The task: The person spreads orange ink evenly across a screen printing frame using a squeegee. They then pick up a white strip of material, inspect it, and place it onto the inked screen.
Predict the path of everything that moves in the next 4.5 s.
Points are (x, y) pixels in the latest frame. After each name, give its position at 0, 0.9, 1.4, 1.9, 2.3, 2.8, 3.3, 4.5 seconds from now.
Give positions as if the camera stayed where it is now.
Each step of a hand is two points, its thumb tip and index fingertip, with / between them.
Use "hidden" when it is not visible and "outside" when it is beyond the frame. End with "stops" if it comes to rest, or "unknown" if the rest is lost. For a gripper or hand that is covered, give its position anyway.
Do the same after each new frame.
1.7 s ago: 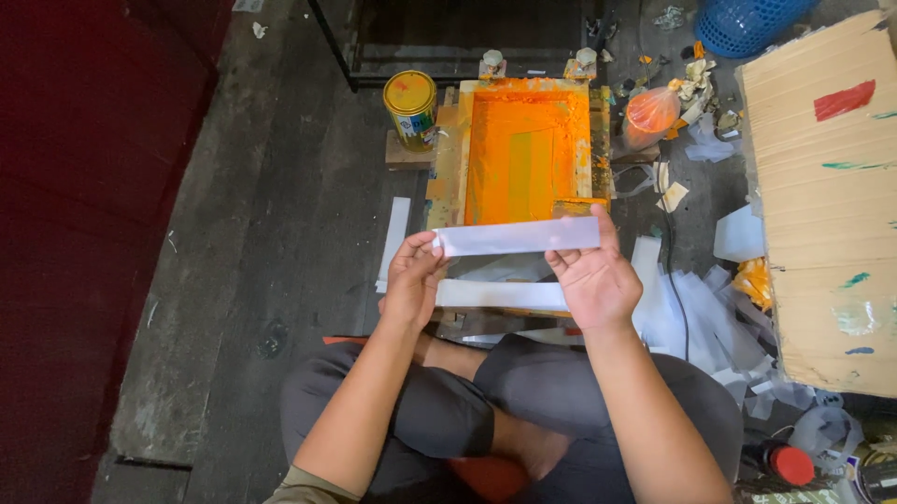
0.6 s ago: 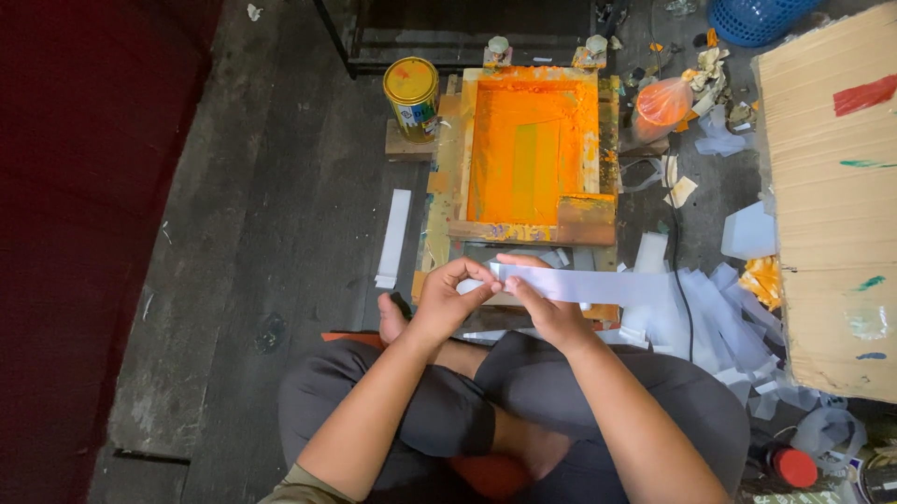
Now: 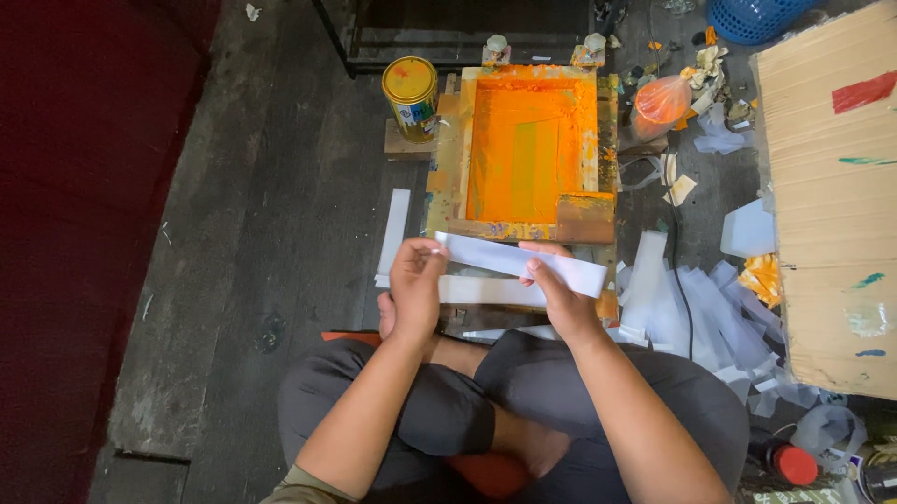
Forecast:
white fabric strip: (521, 262) (467, 250) (437, 274) (445, 273) (488, 252) (499, 244) (502, 239) (506, 237)
left hand: (445, 254)/(440, 247) (391, 233)/(404, 211) (500, 279)/(496, 260) (493, 267)/(478, 266) (449, 247)/(435, 260) (427, 232)/(432, 240) (428, 236)/(425, 229) (430, 241)/(424, 226)
right hand: (530, 263)/(521, 248) (539, 256)/(529, 237) (514, 277)/(501, 257) (518, 276)/(508, 260) (565, 255)/(557, 237) (578, 249)/(573, 232) (577, 248)/(570, 232) (566, 244)/(570, 236)

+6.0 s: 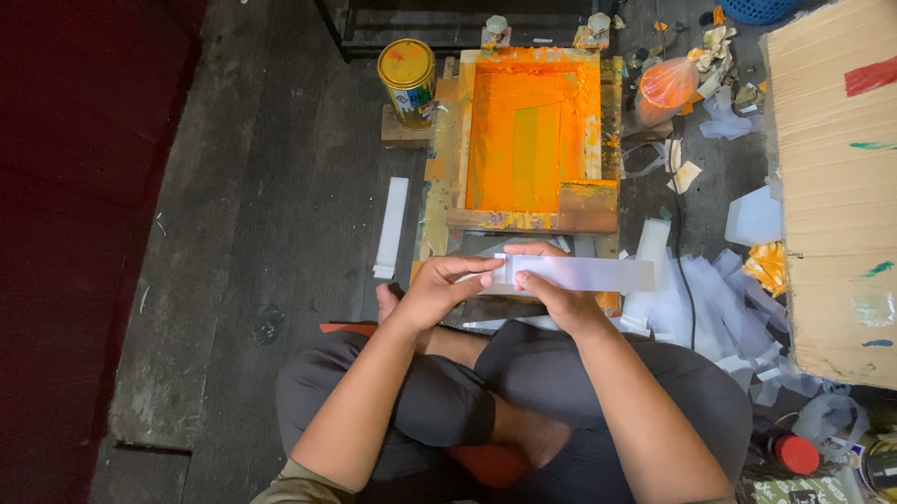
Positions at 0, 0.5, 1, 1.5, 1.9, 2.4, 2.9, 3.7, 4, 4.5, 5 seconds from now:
white fabric strip: (575, 273) (568, 270) (530, 258) (494, 246) (478, 240) (472, 233) (463, 240) (445, 271) (441, 258) (481, 241) (495, 237)
left hand: (497, 283)/(500, 259) (483, 262)/(481, 244) (451, 238)/(440, 221) (420, 228)/(407, 212) (403, 227)/(388, 211) (401, 229)/(379, 207) (396, 228)/(416, 198) (501, 273)/(510, 259) (476, 247)/(471, 242) (429, 227)/(436, 223) (442, 235)/(446, 223)
right hand: (516, 277)/(507, 252) (522, 270)/(516, 245) (528, 265)/(525, 237) (530, 264)/(527, 235) (537, 257)/(536, 230) (549, 246)/(542, 226) (541, 249)/(536, 229) (503, 281)/(501, 268) (520, 266)/(518, 251) (558, 242)/(557, 229) (562, 240)/(572, 208)

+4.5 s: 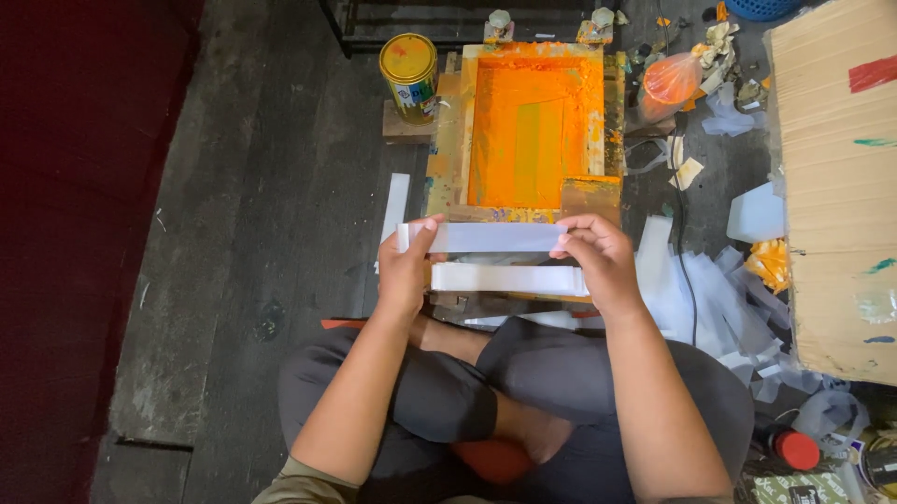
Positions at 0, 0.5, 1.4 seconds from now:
white fabric strip: (484, 237) (498, 233) (536, 244)
left hand: (432, 222)/(438, 219) (444, 231)/(448, 219) (528, 304)/(530, 268)
right hand: (561, 238)/(560, 224) (564, 236)/(575, 204) (552, 178)/(551, 155)

